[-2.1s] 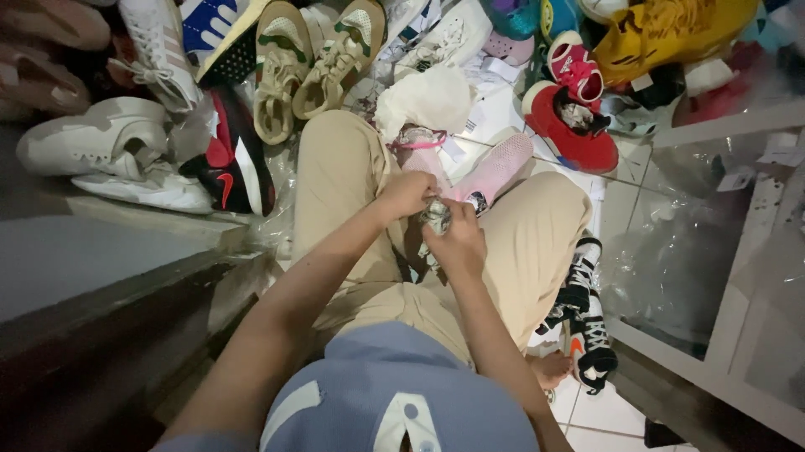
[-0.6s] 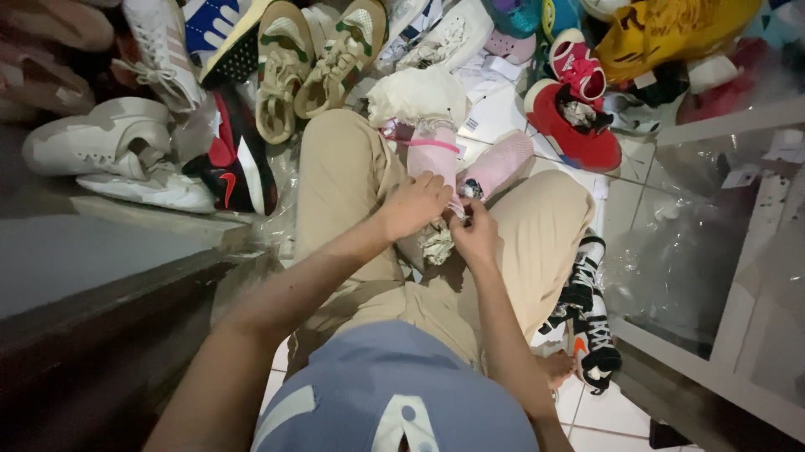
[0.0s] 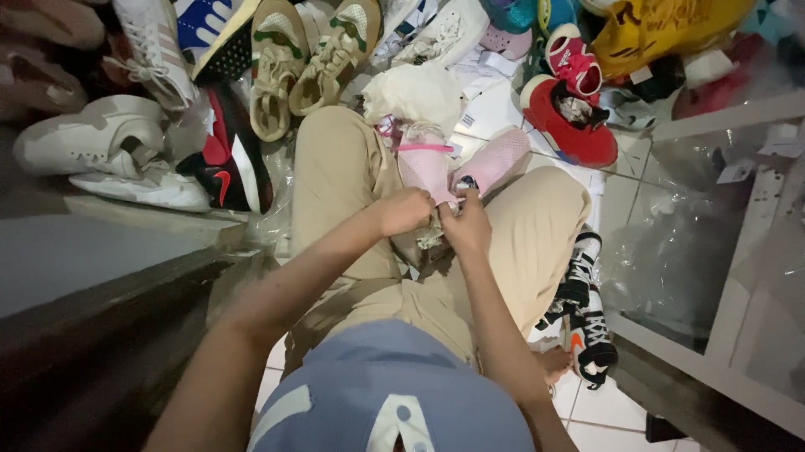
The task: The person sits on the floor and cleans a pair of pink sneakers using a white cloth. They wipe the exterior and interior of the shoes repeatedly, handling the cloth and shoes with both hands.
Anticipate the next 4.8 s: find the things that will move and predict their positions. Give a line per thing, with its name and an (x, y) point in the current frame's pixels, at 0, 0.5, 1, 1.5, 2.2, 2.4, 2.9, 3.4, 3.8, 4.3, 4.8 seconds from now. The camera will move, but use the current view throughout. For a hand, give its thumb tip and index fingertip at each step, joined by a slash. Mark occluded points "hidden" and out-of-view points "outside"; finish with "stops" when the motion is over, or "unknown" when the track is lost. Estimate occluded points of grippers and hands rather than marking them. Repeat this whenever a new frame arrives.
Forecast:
pink knit sneaker: (424, 173) (423, 174) (427, 167) (424, 158) (409, 160) (410, 164) (412, 164) (410, 159) (411, 161) (409, 160) (406, 166)
crumpled off-white paper wad: (429, 234) (424, 227) (418, 222) (428, 202) (426, 195) (418, 201) (416, 202) (413, 193) (415, 192) hidden hidden
left hand: (431, 217)/(421, 218) (423, 209)/(415, 207) (416, 208)/(410, 205) (428, 181)/(422, 185) (411, 237)/(419, 208) (401, 224)/(412, 214) (398, 230)/(404, 216) (389, 236)/(401, 221) (392, 227)/(406, 210) (387, 232)/(403, 213) (399, 224)/(400, 215)
right hand: (442, 205)/(456, 199) (433, 231)/(446, 193) (431, 219)/(446, 189) (441, 193)/(450, 174) (423, 209)/(432, 183) (430, 212)/(434, 187) (418, 211)/(427, 186) (412, 201)/(422, 159) (409, 209)/(423, 154) (416, 184)/(420, 155) (419, 184)/(423, 158)

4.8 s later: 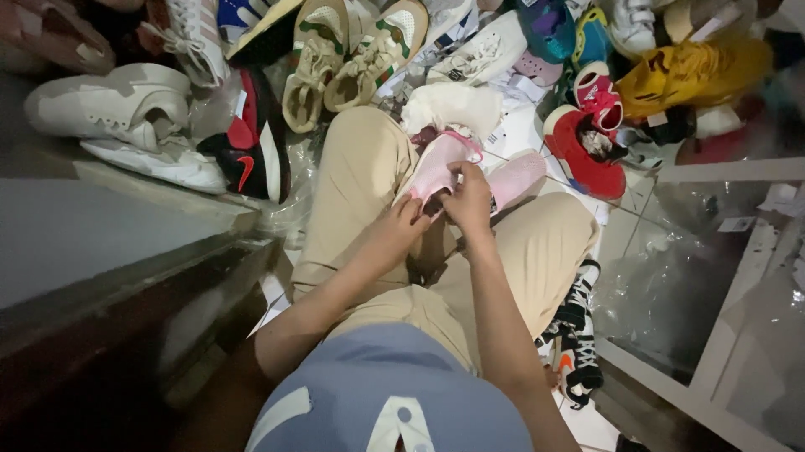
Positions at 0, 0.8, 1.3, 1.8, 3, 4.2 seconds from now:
white cloth: (452, 108) (452, 108) (452, 108) (452, 108) (452, 108) (495, 106)
left hand: (420, 231)/(423, 222) (419, 237)/(425, 230) (435, 232)/(430, 220) (426, 237)/(429, 206) (394, 127)/(390, 119) (391, 128)/(386, 115)
right hand: (442, 193)/(449, 169) (438, 203)/(448, 173) (458, 210)/(457, 181) (326, 313)/(315, 306) (464, 172)/(465, 151) (509, 123)/(560, 87)

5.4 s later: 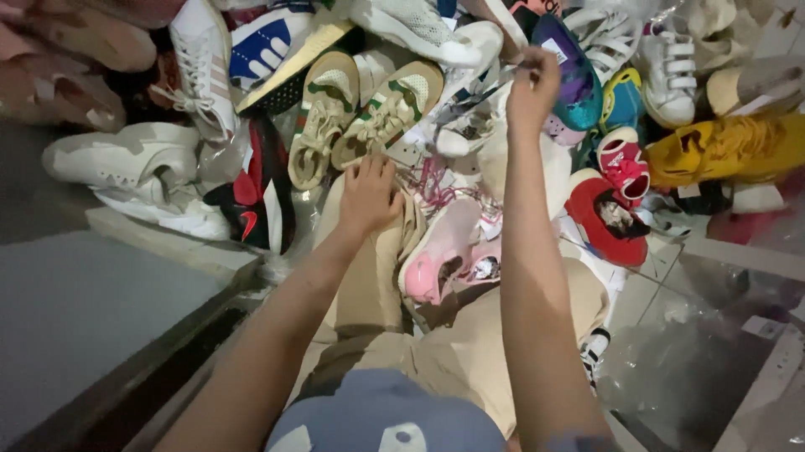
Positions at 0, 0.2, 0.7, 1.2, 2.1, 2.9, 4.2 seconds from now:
pink knit sneaker: (440, 250) (440, 250) (440, 250) (440, 250) (440, 250) (440, 250) (458, 280)
black and pink Adidas sneaker: (516, 19) (515, 4) outside (505, 15) stops
small white paper scrap: hidden hidden hidden hidden hidden (641, 38) (453, 315)
left hand: (400, 193)/(392, 166) (396, 195)/(390, 169) (393, 200)/(387, 176) (392, 201)/(386, 179) (389, 197)/(384, 174) (398, 201)/(391, 174) (448, 312)/(433, 272)
right hand: (519, 72)/(521, 52) (503, 24)/outside outside outside outside (628, 4)/(632, 8) (438, 314)/(435, 295)

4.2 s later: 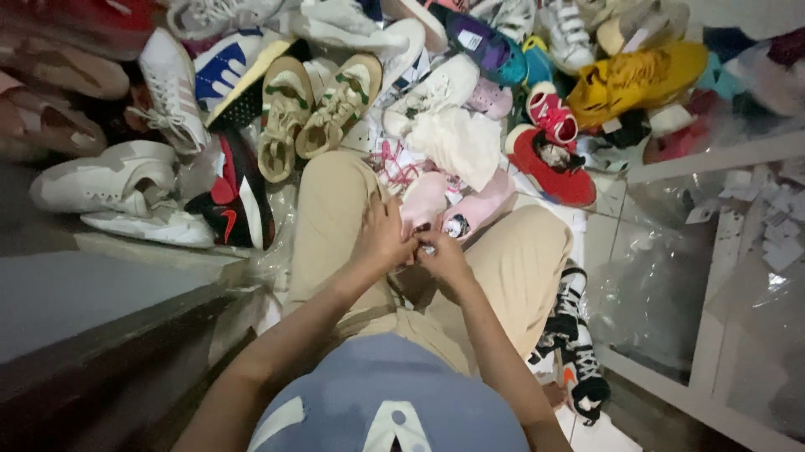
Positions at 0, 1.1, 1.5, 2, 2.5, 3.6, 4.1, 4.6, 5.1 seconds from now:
small white paper scrap: (428, 249) (461, 230) (414, 237) (405, 241) (403, 235) (402, 237) (404, 238) hidden hidden
left hand: (419, 235)/(400, 206) (404, 258)/(405, 249) (398, 258)/(400, 247) (396, 260)/(392, 252) (391, 255)/(387, 248) (384, 261)/(387, 256) stops
right hand: (414, 250)/(409, 236) (457, 225)/(460, 217) (406, 245)/(413, 226) (402, 253)/(405, 238) (396, 244)/(402, 236) (393, 251)/(389, 213) (403, 230)/(399, 215) (394, 251)/(392, 220) (387, 250)/(391, 219)

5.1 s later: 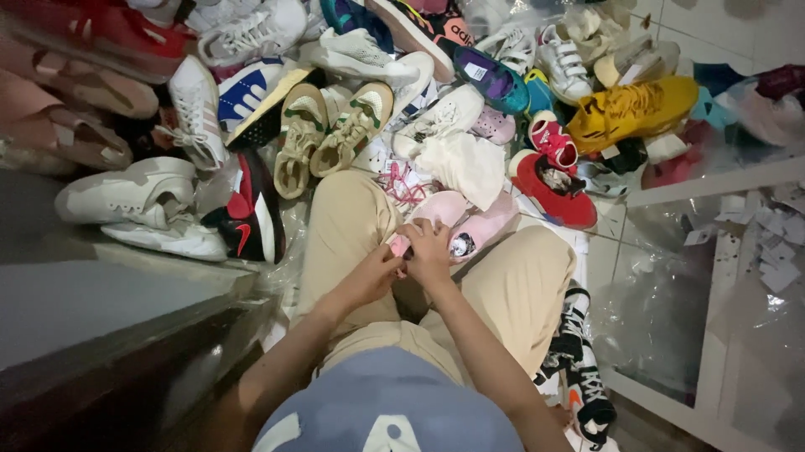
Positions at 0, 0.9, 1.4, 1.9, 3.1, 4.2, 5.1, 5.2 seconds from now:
left hand: (396, 273)/(400, 270) (400, 272)/(406, 266) (402, 272)/(406, 268) (403, 275)/(407, 270) (417, 283)/(418, 274) (441, 268)/(432, 253) (419, 251)/(426, 226) (419, 252)/(427, 225)
right hand: (396, 265)/(401, 234) (407, 259)/(401, 232) (410, 260)/(400, 232) (407, 262)/(402, 232) (480, 239)/(476, 225) (457, 253)/(455, 248) (460, 250)/(462, 228) (461, 250)/(463, 228)

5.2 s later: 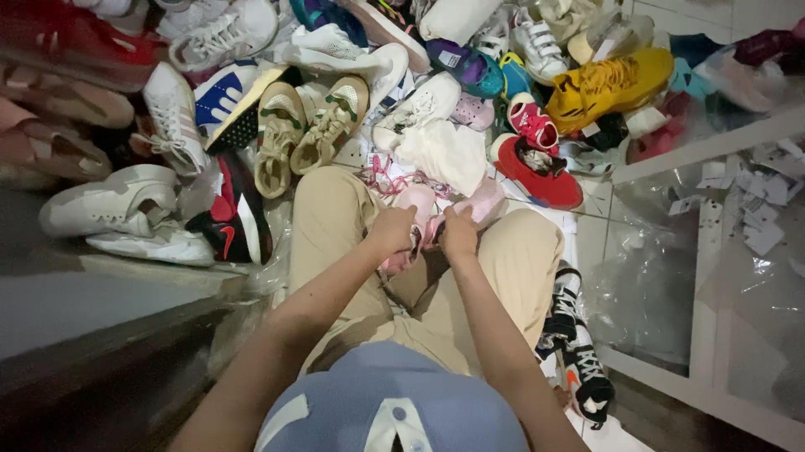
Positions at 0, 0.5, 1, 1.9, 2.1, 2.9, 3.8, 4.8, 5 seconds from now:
pink knit sneaker: (468, 211) (470, 207) (470, 206) (471, 212) (471, 211) (466, 215) (449, 233) stops
crumpled newspaper: hidden hidden hidden hidden hidden hidden hidden (418, 117) (441, 160)
left hand: (404, 241)/(411, 213) (411, 234)/(409, 215) (407, 249)/(404, 213) (409, 240)/(393, 203) (411, 246)/(405, 211) (379, 203)/(375, 184) (361, 181)/(356, 173) stops
right hand: (447, 236)/(447, 215) (449, 229)/(447, 214) (442, 235)/(444, 218) (426, 251)/(436, 233) (433, 247)/(438, 231) (427, 259)/(426, 234) (407, 14)/outside (440, 125)/(448, 103) (456, 169)/(466, 135)

